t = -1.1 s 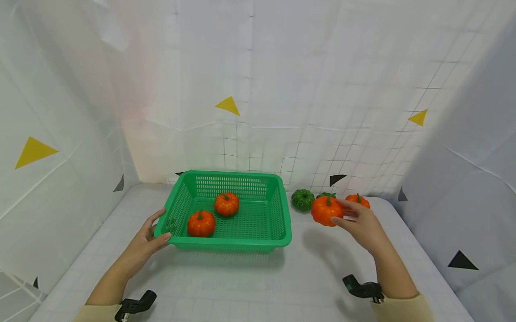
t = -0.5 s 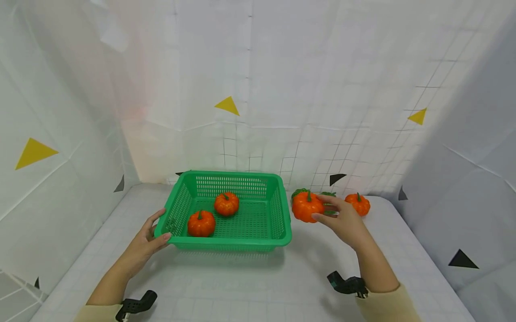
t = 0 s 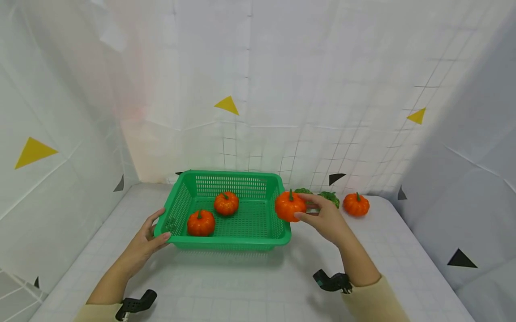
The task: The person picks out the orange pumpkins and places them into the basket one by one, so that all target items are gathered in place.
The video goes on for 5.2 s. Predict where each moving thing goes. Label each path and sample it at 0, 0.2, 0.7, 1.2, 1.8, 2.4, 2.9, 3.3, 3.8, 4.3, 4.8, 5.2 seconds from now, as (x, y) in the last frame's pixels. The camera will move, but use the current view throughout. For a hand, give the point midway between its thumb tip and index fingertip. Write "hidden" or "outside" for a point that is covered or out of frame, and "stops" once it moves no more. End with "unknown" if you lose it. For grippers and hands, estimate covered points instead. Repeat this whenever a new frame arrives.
orange pumpkin: (290, 207) (283, 206) (267, 205) (252, 210) (244, 217) (242, 222) stops
right hand: (301, 205) (293, 204) (277, 203) (261, 207) (251, 213) (248, 217) (249, 220) (250, 220) (251, 220) (252, 217) (258, 209) (269, 206)

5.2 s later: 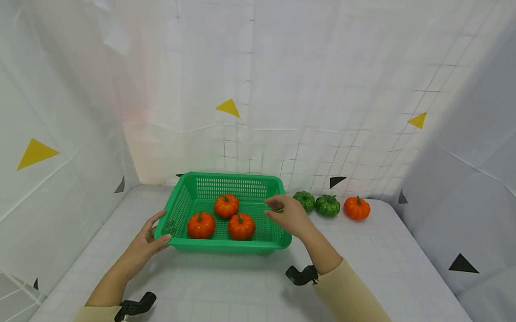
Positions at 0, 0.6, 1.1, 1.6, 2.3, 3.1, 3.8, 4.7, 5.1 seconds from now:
right hand: (269, 209) (291, 206) (306, 210) (321, 210) (340, 208) (362, 205) (369, 206) stops

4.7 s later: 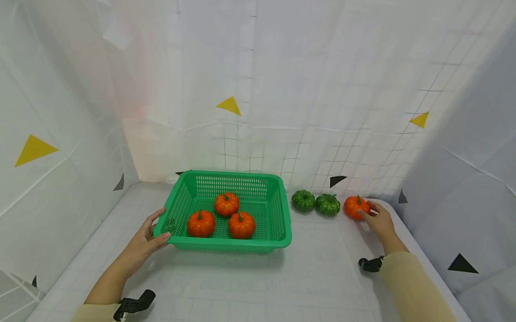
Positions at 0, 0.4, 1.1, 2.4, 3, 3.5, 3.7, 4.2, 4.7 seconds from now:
orange pumpkin: (357, 208) (356, 209) (354, 210) (356, 214) (353, 212) (347, 208) (344, 208) (332, 202) (312, 196)
right hand: (370, 205) (367, 205) (364, 207) (367, 211) (363, 209) (357, 206) (353, 205) (343, 199) (322, 193)

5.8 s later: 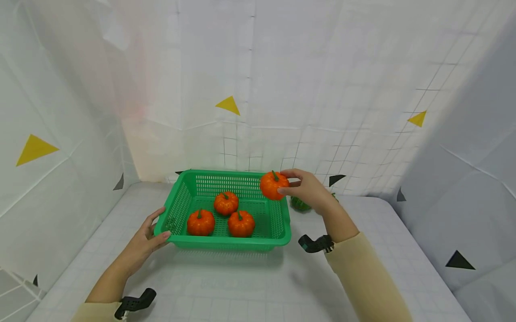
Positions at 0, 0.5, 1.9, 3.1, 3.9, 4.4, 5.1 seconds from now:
orange pumpkin: (274, 186) (262, 188) (249, 201) (247, 205) stops
right hand: (283, 182) (271, 183) (255, 196) (253, 197) (260, 189) (267, 193) (283, 197)

